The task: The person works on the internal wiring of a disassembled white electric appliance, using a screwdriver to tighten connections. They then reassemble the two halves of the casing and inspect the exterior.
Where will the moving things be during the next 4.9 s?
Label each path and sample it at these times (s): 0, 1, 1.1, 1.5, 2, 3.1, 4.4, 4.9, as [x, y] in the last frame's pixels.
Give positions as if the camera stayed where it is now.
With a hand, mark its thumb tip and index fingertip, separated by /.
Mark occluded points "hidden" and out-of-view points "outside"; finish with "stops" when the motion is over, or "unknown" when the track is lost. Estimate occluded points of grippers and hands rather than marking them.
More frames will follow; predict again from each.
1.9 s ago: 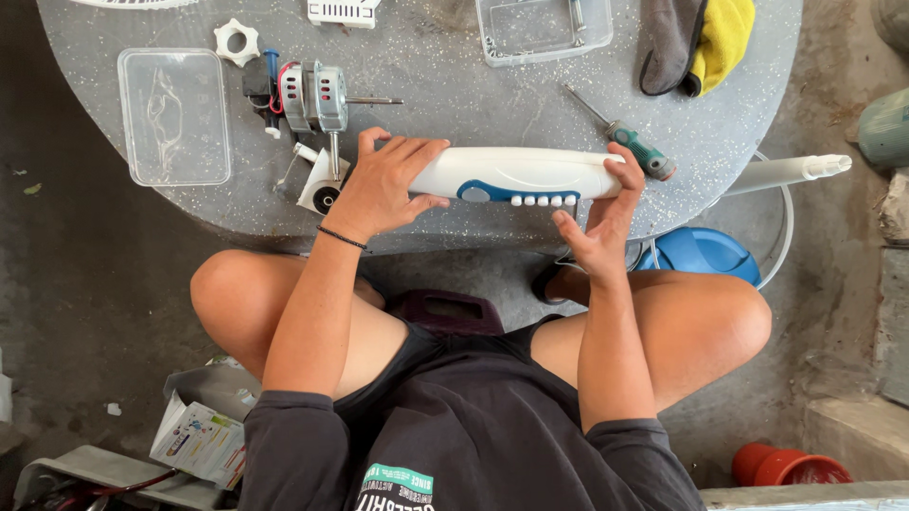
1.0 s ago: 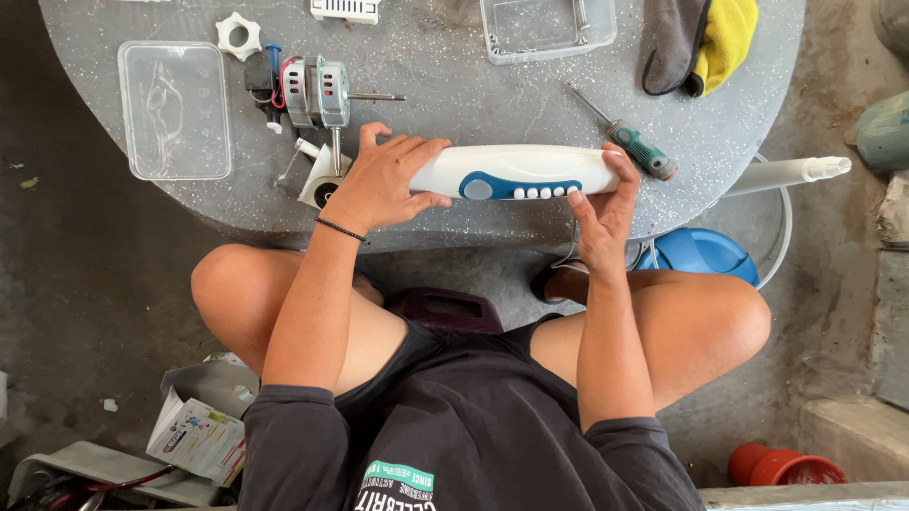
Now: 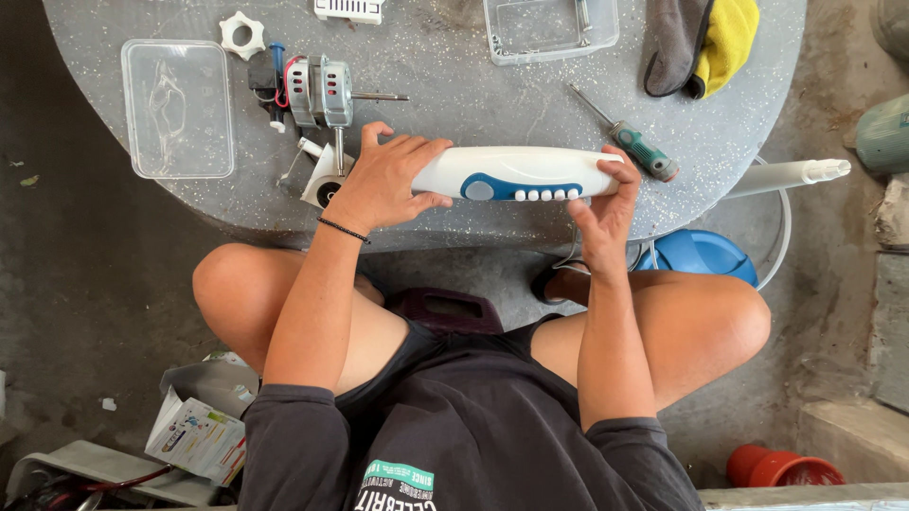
white front casing half with blue button panel: [508, 176] [508, 176] [508, 176] [508, 176] [506, 176] [507, 175] [508, 207] [496, 205]
white rear casing half: hidden hidden hidden hidden hidden hidden [505, 174] [493, 150]
left hand: [450, 206]/[449, 144] [449, 206]/[449, 145] [450, 205]/[447, 145] [449, 205]/[447, 144] [450, 207]/[446, 144] [450, 205]/[447, 144] [466, 193]/[452, 143] [465, 146]/[434, 141]
right hand: [570, 204]/[607, 164] [553, 204]/[602, 168] [551, 199]/[601, 167] [575, 205]/[601, 171] [569, 208]/[600, 168] [567, 195]/[599, 163] [572, 223]/[609, 154] [571, 226]/[626, 155]

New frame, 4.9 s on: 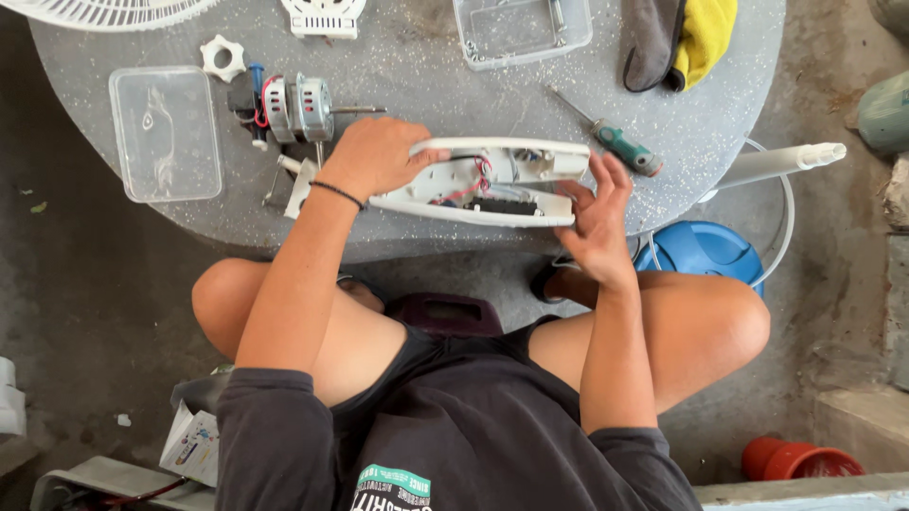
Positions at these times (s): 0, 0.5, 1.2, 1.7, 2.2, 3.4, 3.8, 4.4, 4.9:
green-handled screwdriver: [609, 136] [609, 136] [609, 136] [678, 133] [563, 255] [490, 215] [490, 213] stops
left hand: [446, 155]/[417, 151] [471, 192]/[445, 177] [467, 236]/[458, 187] [470, 239]/[456, 179] stops
right hand: [557, 229]/[607, 156] [542, 235]/[580, 195] [641, 187]/[679, 157] [703, 167]/[728, 154] [581, 270]/[619, 255] [492, 211]/[527, 200] [490, 209]/[526, 196] [496, 193]/[534, 193] [490, 197]/[530, 194]

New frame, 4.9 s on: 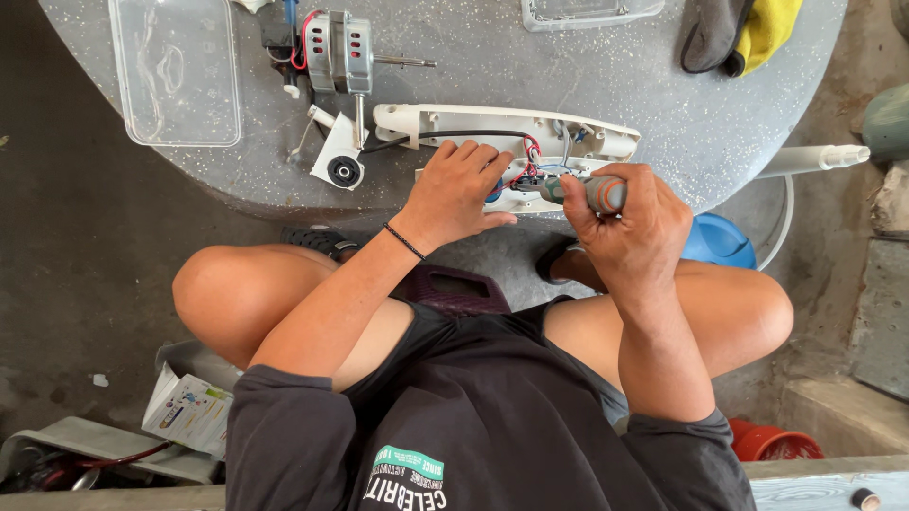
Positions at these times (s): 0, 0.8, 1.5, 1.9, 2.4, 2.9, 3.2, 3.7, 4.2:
green-handled screwdriver: [565, 190] [561, 190] [557, 186] [548, 187] [546, 186] [548, 184] [545, 197] [540, 197] [550, 183]
right hand: [559, 179]/[605, 180] [552, 179]/[604, 186] [552, 205]/[574, 166] [558, 200]/[567, 162] [538, 197]/[561, 165] [529, 198]/[557, 154] [561, 213]/[547, 181] [553, 212]/[548, 177] [533, 195]/[562, 150]

